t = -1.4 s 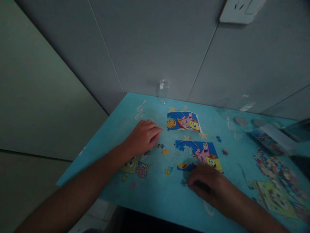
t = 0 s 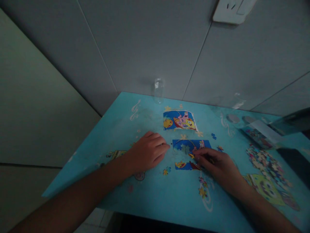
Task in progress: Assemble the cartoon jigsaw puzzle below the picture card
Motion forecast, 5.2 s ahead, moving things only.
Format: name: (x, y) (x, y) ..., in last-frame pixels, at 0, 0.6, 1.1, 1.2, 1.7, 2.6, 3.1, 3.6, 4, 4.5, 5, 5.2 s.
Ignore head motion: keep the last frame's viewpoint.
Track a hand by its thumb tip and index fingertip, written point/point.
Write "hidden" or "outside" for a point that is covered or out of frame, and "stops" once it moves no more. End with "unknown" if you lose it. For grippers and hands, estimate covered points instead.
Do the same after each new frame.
blue, yellow and red puzzle piece: (192, 155) (194, 154) (191, 158) (190, 158) (186, 160) (185, 161) (186, 161) (185, 161) (185, 160) stops
left hand: (166, 152)/(169, 150) (166, 153)/(170, 152) (173, 171)/(181, 167) (173, 173)/(181, 170) (177, 176)/(183, 171) (177, 176)/(182, 171) (177, 176)/(182, 171) (176, 176)/(182, 171) (176, 175)/(183, 171) (176, 158)/(180, 146) (178, 153)/(183, 145) (179, 154)/(184, 146)
right hand: (196, 157)/(193, 155) (199, 156)/(191, 150) (193, 156)/(191, 156) (192, 156)/(189, 157) (189, 158)/(186, 157) (189, 158)/(186, 158) (190, 159)/(187, 159) (187, 158)/(185, 158) (191, 157)/(187, 157) (201, 155)/(193, 147) stops

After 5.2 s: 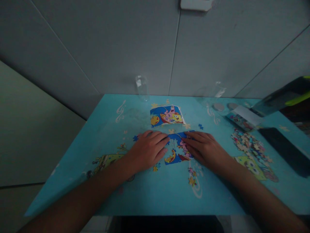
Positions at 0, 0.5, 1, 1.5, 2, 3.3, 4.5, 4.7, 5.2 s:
left hand: (167, 149)/(172, 140) (167, 148)/(172, 139) (159, 141)/(167, 136) (173, 165)/(171, 142) (171, 163)/(172, 144) (167, 165)/(165, 161) (146, 135)/(147, 135) (144, 133)/(145, 133) (141, 131)/(142, 130)
right hand: (188, 147)/(182, 141) (189, 147)/(182, 140) (189, 147)/(182, 140) (188, 147)/(182, 140) (188, 148)/(181, 141) (186, 159)/(181, 158) (188, 162)/(180, 140) (186, 159)/(178, 138) (183, 158)/(176, 139)

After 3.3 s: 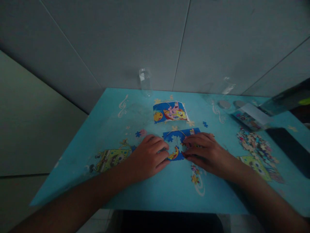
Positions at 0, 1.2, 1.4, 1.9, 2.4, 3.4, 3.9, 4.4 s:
left hand: (170, 162)/(168, 158) (149, 131)/(150, 131) (147, 129)/(148, 129) (144, 127)/(145, 126) (146, 129)/(147, 128) (147, 131)/(148, 130) (148, 132)/(149, 132) (152, 135)/(153, 135)
right hand: (189, 157)/(184, 155) (191, 160)/(183, 138) (189, 157)/(182, 136) (186, 155)/(180, 136) unknown

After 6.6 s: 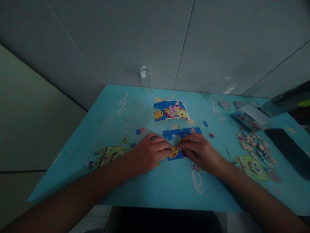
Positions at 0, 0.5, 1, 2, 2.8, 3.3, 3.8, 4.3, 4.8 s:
left hand: (167, 155)/(174, 153) (169, 156)/(174, 154) (170, 157)/(176, 154) (174, 161)/(178, 154) (173, 160)/(177, 155) (173, 160)/(177, 155) (174, 160)/(177, 155) (150, 131)/(157, 126) (139, 121)/(143, 118)
right hand: (183, 150)/(175, 149) (184, 151)/(175, 150) (183, 152)/(175, 151) (198, 143)/(191, 139) (197, 143)/(190, 140) (192, 150)/(187, 141) (192, 148)/(187, 139) (198, 142)/(192, 132) (197, 142)/(191, 136)

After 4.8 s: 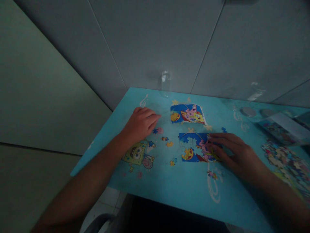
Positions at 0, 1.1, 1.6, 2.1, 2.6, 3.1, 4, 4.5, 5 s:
plain yellow puzzle piece: (170, 144) (171, 144) (175, 145) (183, 149) (183, 152) stops
left hand: (157, 121)/(161, 119) (169, 142)/(173, 142) (170, 145)/(177, 146) (179, 146)/(184, 150) (182, 148)/(185, 148) (187, 151)/(190, 150) (178, 164)/(185, 159) (178, 164)/(185, 158) (168, 136)/(171, 135)
right hand: (214, 149)/(207, 141) (213, 149)/(204, 144) (212, 150)/(204, 145) (212, 149)/(204, 145) (211, 150)/(204, 146) (210, 152)/(203, 146) (210, 152)/(202, 145) (205, 162)/(196, 155) (202, 168)/(190, 159)

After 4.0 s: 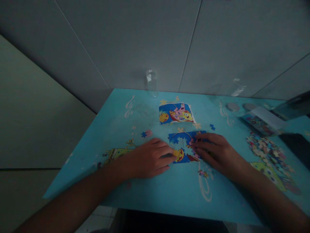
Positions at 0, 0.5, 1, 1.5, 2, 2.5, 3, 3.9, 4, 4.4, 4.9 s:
left hand: (169, 167)/(176, 160) (169, 167)/(176, 160) (157, 139)/(160, 137) (136, 118)/(139, 117) (138, 121)/(140, 120) (138, 121)/(141, 118) (136, 120)/(138, 119) (131, 140)/(133, 135) (131, 141)/(134, 136) (132, 142)/(135, 141) (131, 142)/(133, 142)
right hand: (200, 151)/(193, 144) (196, 162)/(187, 155) (193, 168)/(181, 161) (193, 166)/(182, 161) (199, 157)/(189, 149) (198, 156)/(189, 150) stops

